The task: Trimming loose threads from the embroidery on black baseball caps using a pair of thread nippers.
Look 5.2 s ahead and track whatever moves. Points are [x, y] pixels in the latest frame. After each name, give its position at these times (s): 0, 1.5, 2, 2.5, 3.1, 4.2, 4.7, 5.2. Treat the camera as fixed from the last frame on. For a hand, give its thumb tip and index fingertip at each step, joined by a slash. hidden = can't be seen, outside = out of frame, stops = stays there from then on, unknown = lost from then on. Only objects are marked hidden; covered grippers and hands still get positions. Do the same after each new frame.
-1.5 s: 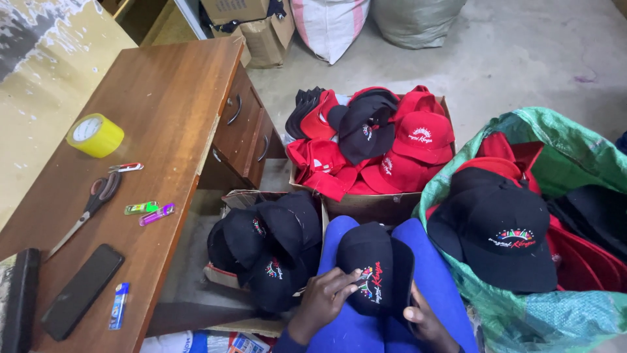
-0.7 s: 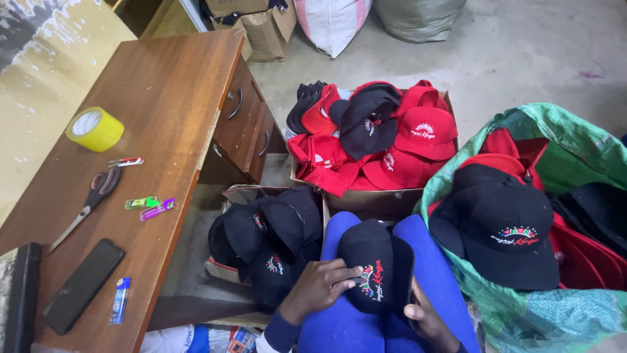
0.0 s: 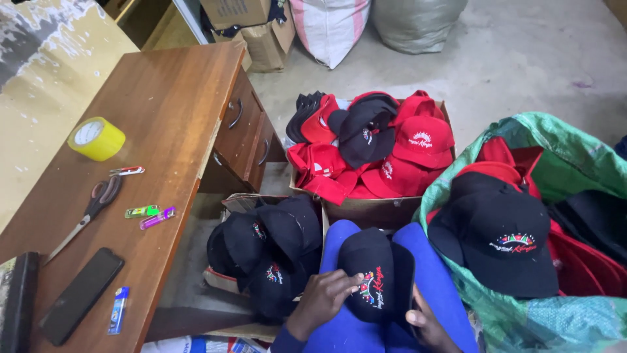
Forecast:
black baseball cap with embroidered logo: [376, 276] [377, 275] [377, 276] [377, 276] [378, 278] [376, 274] [371, 276] [391, 286]
left hand: [353, 289]/[361, 277] [353, 293]/[361, 280] [354, 291]/[363, 282] [356, 290]/[364, 277] [360, 296]/[368, 284] [356, 298]/[363, 284] [355, 264]/[376, 270] [366, 284]/[379, 275]
right hand: [407, 316]/[396, 271] [408, 295]/[399, 262] [410, 292]/[399, 264] [410, 290]/[397, 266] [417, 283]/[394, 279] [413, 277]/[387, 270] [401, 302]/[382, 272] [402, 297]/[388, 269]

